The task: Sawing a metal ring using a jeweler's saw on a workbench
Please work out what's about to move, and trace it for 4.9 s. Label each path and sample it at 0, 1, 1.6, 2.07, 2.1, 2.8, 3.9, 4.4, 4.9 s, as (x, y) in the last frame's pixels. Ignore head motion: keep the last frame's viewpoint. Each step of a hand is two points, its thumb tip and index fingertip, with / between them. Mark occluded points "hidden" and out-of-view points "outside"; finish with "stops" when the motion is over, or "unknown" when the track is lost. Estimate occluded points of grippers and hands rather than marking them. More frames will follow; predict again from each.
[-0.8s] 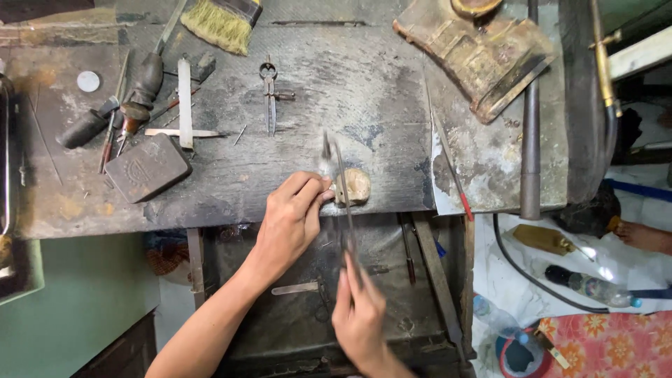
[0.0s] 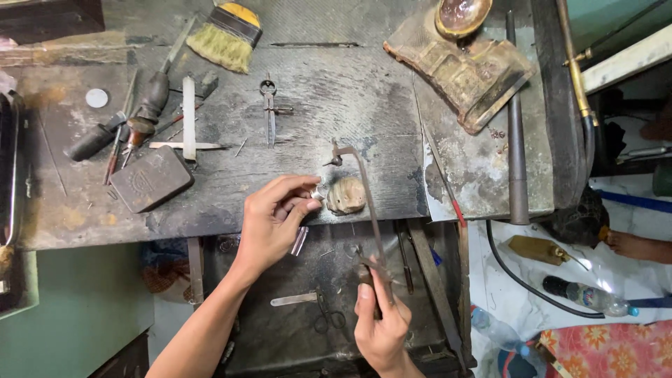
jeweler's saw: (375, 218) (400, 197) (404, 198) (401, 198) (401, 198) (397, 201) (400, 200) (400, 199) (407, 203)
silver metal ring: (319, 192) (317, 200) (316, 205) (315, 203) (314, 203) hidden (296, 195) (319, 200) (322, 193)
left hand: (317, 201)/(319, 184) (319, 210)/(311, 190) (323, 212)/(313, 191) (318, 210)/(311, 189) (317, 209)/(309, 188) (313, 189)/(323, 159) (301, 211)/(295, 183) (321, 213)/(322, 192) (324, 200)/(323, 186)
right hand: (365, 291)/(372, 268) (378, 258)/(388, 240) (375, 260)/(386, 243) (374, 260)/(387, 243) (374, 260)/(387, 243) (375, 264)/(388, 246) (378, 266)/(389, 249) (378, 265)/(389, 248) (377, 276)/(383, 256)

